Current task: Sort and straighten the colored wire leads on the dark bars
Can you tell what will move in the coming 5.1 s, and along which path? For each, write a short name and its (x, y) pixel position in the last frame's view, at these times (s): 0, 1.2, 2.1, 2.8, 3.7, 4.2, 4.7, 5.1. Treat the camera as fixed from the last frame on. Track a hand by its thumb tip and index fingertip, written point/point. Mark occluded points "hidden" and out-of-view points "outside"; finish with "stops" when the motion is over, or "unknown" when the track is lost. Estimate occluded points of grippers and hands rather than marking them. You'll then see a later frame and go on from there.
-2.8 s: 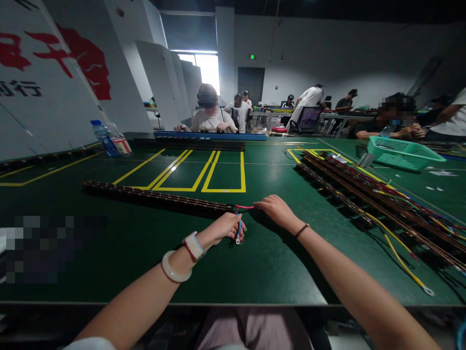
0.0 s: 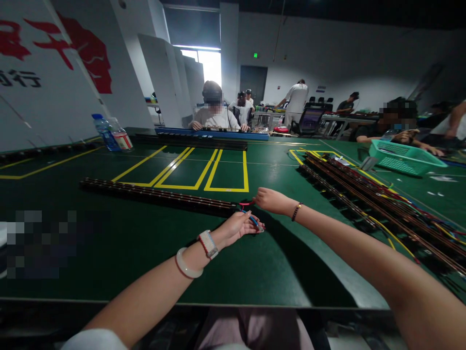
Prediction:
left hand: (252, 212)/(258, 219) (254, 211)/(252, 228) (252, 210)/(258, 216) (252, 210)/(257, 215) (252, 209)/(258, 214) (251, 212)/(252, 225) (252, 208)/(250, 221) (251, 208)/(249, 229)
right hand: (257, 202)/(257, 204) (256, 213)/(251, 201) (257, 214)/(258, 217) (256, 216)/(253, 214) (259, 205)/(255, 203) (260, 205)/(256, 202) (250, 222)/(248, 207) (255, 224)/(253, 204)

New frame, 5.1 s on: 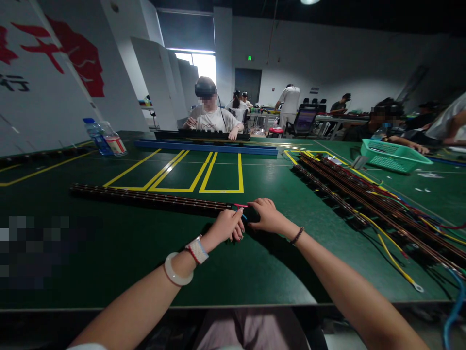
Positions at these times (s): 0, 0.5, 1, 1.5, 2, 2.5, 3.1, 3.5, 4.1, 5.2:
left hand: (245, 209)/(243, 230) (246, 209)/(251, 213) (246, 209)/(250, 213) (246, 209)/(252, 216) (246, 209)/(253, 216) (246, 211)/(252, 221) (244, 211)/(245, 221) (248, 211)/(246, 227) (246, 209)/(252, 213) (249, 205)/(253, 208)
right hand: (250, 225)/(248, 205) (251, 212)/(252, 215) (249, 215)/(247, 213) (254, 206)/(250, 207) (250, 201)/(246, 201) (255, 212)/(251, 205) (243, 236)/(241, 202) (250, 224)/(247, 207) (252, 212)/(252, 214) (253, 211)/(250, 210)

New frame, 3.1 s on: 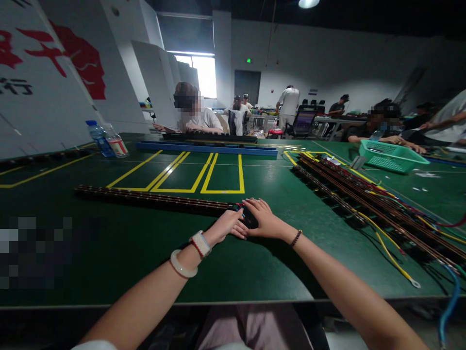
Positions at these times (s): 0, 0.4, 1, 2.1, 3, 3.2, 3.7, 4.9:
left hand: (246, 210)/(246, 220) (250, 210)/(248, 226) (248, 209)/(253, 212) (250, 204)/(255, 207) (249, 205)/(255, 210) (249, 205)/(255, 208) (248, 206)/(254, 214) (252, 206)/(255, 213)
right hand: (245, 234)/(243, 202) (252, 223)/(248, 206) (253, 211)/(253, 213) (254, 211)/(251, 210) (251, 202)/(250, 201) (258, 195)/(253, 192) (257, 204)/(254, 201) (254, 211)/(253, 205)

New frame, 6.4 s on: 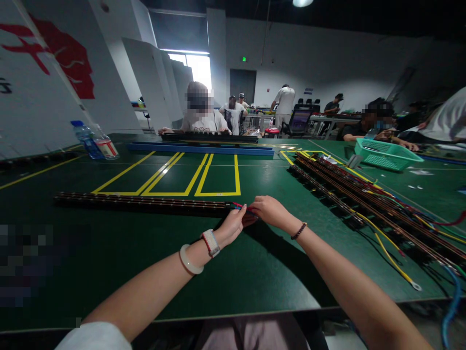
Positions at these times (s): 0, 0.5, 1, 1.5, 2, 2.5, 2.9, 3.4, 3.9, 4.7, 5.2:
long dark bar with red and blue leads: (146, 204) (146, 204) (146, 203) (145, 204) (149, 205) (149, 197) (180, 176) (184, 171) stops
short dark bar with yellow leads: (320, 194) (320, 194) (320, 194) (320, 194) (320, 194) (320, 194) (320, 194) (320, 194) (320, 194) (320, 193) (312, 182)
left hand: (249, 206)/(253, 211) (247, 208)/(253, 212) (247, 207)/(253, 212) (247, 206)/(255, 213) (263, 226)/(254, 241) (264, 247)/(264, 251) (264, 249)/(259, 249) (262, 247)/(256, 245) (264, 242)/(264, 239) (262, 239)/(268, 233) (261, 241)/(268, 235)
right hand: (253, 210)/(252, 211) (248, 202)/(246, 203) (257, 200)/(255, 195) (261, 203)/(257, 199) (231, 208)/(233, 199) (227, 196)/(230, 190) (239, 178)/(243, 174) (237, 173)/(241, 170) (262, 170)/(264, 170) (332, 206)/(341, 208) (327, 194)/(330, 196)

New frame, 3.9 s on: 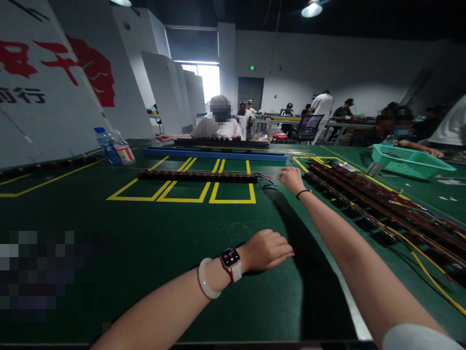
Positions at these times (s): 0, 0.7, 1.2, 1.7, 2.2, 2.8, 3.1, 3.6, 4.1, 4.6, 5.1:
short dark bar with yellow leads: (344, 203) (344, 204) (336, 192) (216, 197) (173, 213) (180, 216) stops
left hand: (291, 258)/(289, 254) (289, 255)/(295, 248) (288, 258)/(294, 250) (299, 310)/(309, 322) (303, 332)/(307, 345) (289, 246)/(285, 258) (256, 225)/(263, 240) (250, 223)/(254, 227) stops
right hand: (279, 178)/(280, 178) (358, 218)/(369, 222) (353, 205)/(356, 207) (251, 209)/(253, 206) (202, 219)/(207, 212) (252, 228)/(252, 221) (255, 225)/(253, 224) (253, 235)/(251, 230) (258, 217)/(255, 218) (259, 214)/(255, 212) (267, 214)/(262, 211)

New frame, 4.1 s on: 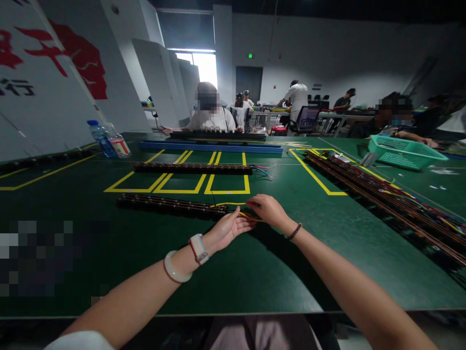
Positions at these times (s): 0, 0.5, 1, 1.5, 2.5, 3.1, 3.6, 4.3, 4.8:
left hand: (241, 209)/(250, 215) (241, 210)/(247, 215) (241, 211)/(247, 216) (246, 212)/(247, 229) (242, 209)/(250, 214) (242, 212)/(247, 215) (243, 213)/(250, 217) (242, 214)/(248, 221) (248, 212)/(252, 233)
right hand: (249, 205)/(246, 206) (250, 202)/(247, 201) (257, 202)/(253, 200) (252, 209)/(249, 205) (248, 212)/(245, 211) (249, 218)/(249, 216) (251, 207)/(248, 207) (256, 205)/(252, 203) (249, 223)/(246, 206)

